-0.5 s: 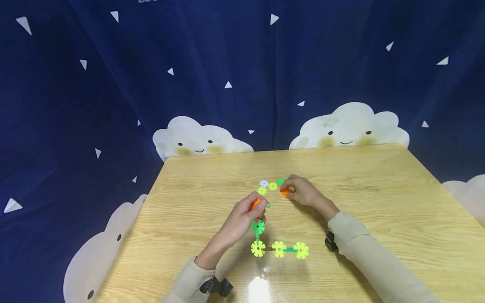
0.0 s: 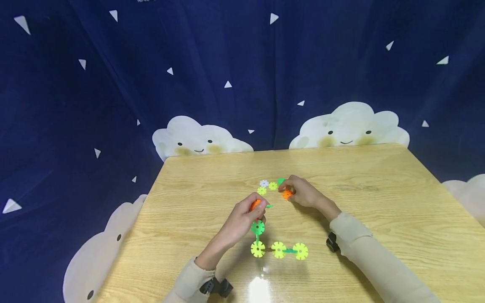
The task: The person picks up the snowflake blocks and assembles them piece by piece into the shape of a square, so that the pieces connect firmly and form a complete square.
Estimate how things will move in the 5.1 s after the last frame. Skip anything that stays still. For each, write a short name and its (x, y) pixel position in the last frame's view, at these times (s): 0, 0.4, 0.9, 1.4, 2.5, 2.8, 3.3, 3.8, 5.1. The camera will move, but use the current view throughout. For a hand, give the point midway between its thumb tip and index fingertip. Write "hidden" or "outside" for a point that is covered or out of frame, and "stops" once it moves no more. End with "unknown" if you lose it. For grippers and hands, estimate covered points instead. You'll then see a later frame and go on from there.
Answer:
multicolored snowflake block assembly: (258, 228) (259, 229) (261, 229) (260, 226) (261, 227) (263, 226) (264, 231) (259, 230) (232, 220)
orange snowflake block: (286, 194) (290, 199) (285, 208) (279, 204) (277, 204) (277, 204) (274, 204) (270, 203) (245, 195)
left hand: (270, 205) (271, 205) (273, 206) (270, 203) (271, 203) (272, 203) (273, 203) (270, 202) (244, 193)
right hand: (286, 195) (289, 203) (285, 211) (281, 202) (280, 204) (280, 203) (277, 202) (276, 201) (294, 179)

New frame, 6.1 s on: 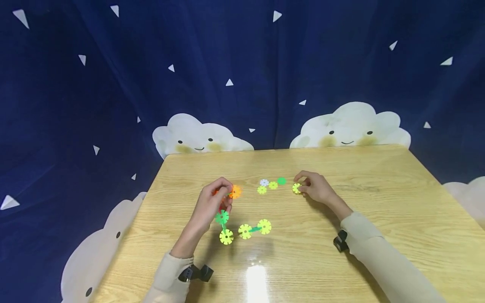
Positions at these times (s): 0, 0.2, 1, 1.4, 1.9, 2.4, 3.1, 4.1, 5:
multicolored snowflake block assembly: (222, 217) (222, 218) (226, 218) (239, 219) (244, 220) (250, 222) (254, 225) (260, 235) (257, 235)
orange snowflake block: (235, 192) (235, 192) (239, 192) (253, 193) (260, 195) (266, 197) (268, 197) (263, 207) (257, 205)
yellow snowflake block: (296, 188) (294, 188) (267, 189) (271, 192) (273, 193) (276, 194) (276, 194) (269, 194) (263, 194)
left hand: (235, 190) (235, 190) (240, 191) (252, 191) (259, 193) (265, 195) (267, 195) (271, 199) (266, 196)
right hand: (298, 186) (297, 187) (272, 190) (277, 193) (279, 193) (282, 195) (282, 195) (273, 197) (292, 164)

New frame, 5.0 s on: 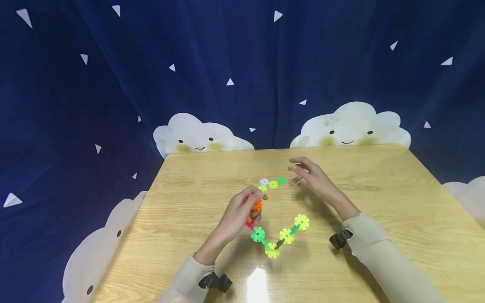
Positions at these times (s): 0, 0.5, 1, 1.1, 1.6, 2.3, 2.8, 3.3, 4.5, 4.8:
multicolored snowflake block assembly: (258, 234) (246, 232) (241, 226) (240, 226) (241, 226) (243, 228) (242, 230) (243, 232) (244, 235) (246, 234)
orange snowflake block: (258, 205) (244, 202) (239, 196) (238, 196) (239, 196) (242, 198) (242, 200) (244, 202) (249, 208) (251, 207)
yellow snowflake block: (264, 193) (250, 191) (245, 186) (244, 185) (245, 185) (248, 187) (249, 189) (251, 192) (256, 197) (258, 199)
green snowflake block: (282, 180) (282, 180) (282, 179) (282, 180) (285, 183) (290, 191) (284, 199) (279, 196) (268, 192) (268, 192)
left hand: (266, 196) (254, 193) (248, 189) (247, 188) (248, 188) (252, 190) (252, 193) (254, 194) (262, 202) (263, 201)
right hand: (292, 164) (289, 173) (282, 180) (282, 180) (285, 181) (288, 193) (285, 198) (278, 195) (271, 191) (270, 189)

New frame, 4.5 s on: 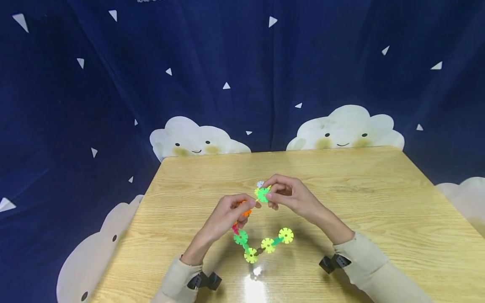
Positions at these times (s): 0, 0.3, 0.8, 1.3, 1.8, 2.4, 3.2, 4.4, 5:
orange snowflake block: (246, 210) (247, 210) (246, 208) (246, 209) (244, 212) (237, 209) (233, 209) (228, 209) (228, 209)
yellow snowflake block: (253, 200) (254, 201) hidden hidden hidden (243, 201) (237, 200) (229, 198) (227, 198)
green snowflake block: (263, 194) (262, 194) (260, 196) (259, 197) (256, 197) (248, 193) (243, 192) (231, 190) (230, 189)
left hand: (258, 205) (259, 204) (259, 205) (259, 206) (256, 204) (248, 193) (243, 192) (231, 190) (230, 188)
right hand: (267, 193) (266, 192) (265, 196) (264, 198) (259, 196) (270, 178) (281, 181) (272, 189) (277, 195)

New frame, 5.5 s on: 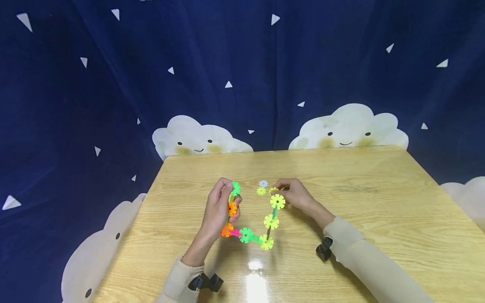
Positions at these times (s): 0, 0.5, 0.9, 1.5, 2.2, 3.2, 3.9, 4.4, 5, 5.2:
multicolored snowflake block assembly: (246, 235) (245, 239) (248, 236) (255, 239) (255, 238) (260, 234) (264, 236) (260, 236) (264, 233) (259, 230)
orange snowflake block: (232, 208) (235, 212) (235, 210) (243, 213) (245, 212) (247, 209) (250, 210) (248, 213) (248, 211) (243, 209)
yellow snowflake block: (232, 198) (236, 201) (234, 199) (242, 202) (243, 201) (246, 200) (248, 200) hidden hidden hidden
green snowflake block: (235, 189) (240, 192) (238, 190) (246, 192) (247, 192) (249, 190) (251, 190) (246, 191) (242, 190) (237, 188)
yellow snowflake block: (274, 190) (270, 187) (269, 184) (257, 193) (256, 193) (256, 193) (257, 191) (260, 192) (257, 188) (252, 187)
left hand: (236, 187) (241, 190) (239, 189) (246, 189) (248, 190) (248, 189) (250, 189) (259, 190) (255, 186) (250, 183)
right hand: (275, 192) (270, 189) (270, 184) (260, 194) (259, 196) (260, 193) (260, 192) (259, 193) (260, 190) (267, 179)

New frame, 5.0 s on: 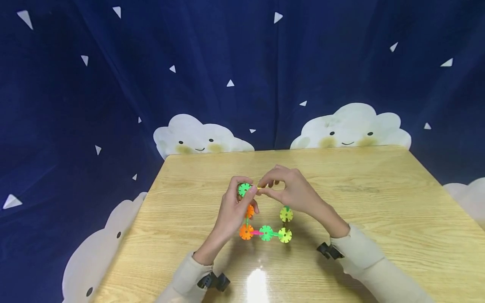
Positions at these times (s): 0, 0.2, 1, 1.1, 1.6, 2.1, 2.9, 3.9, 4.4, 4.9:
multicolored snowflake block assembly: (266, 233) (261, 230) (246, 240) (246, 241) (246, 241) (247, 242) (248, 243) (248, 242) (253, 241) (261, 236)
orange snowflake block: (250, 211) (244, 209) (236, 214) (235, 215) (236, 215) (237, 216) (238, 216) (237, 215) (241, 214) (247, 212)
yellow snowflake block: (259, 188) (254, 187) (249, 194) (248, 194) (250, 195) (251, 196) (252, 196) (251, 195) (254, 194) (258, 191)
yellow snowflake block: hidden (262, 191) (262, 191) (262, 191) (263, 191) (264, 194) (265, 201) (270, 194) stops
right hand: (262, 190) (269, 179) (269, 184) (266, 187) (264, 190) (264, 195) (267, 199) (275, 192) stops

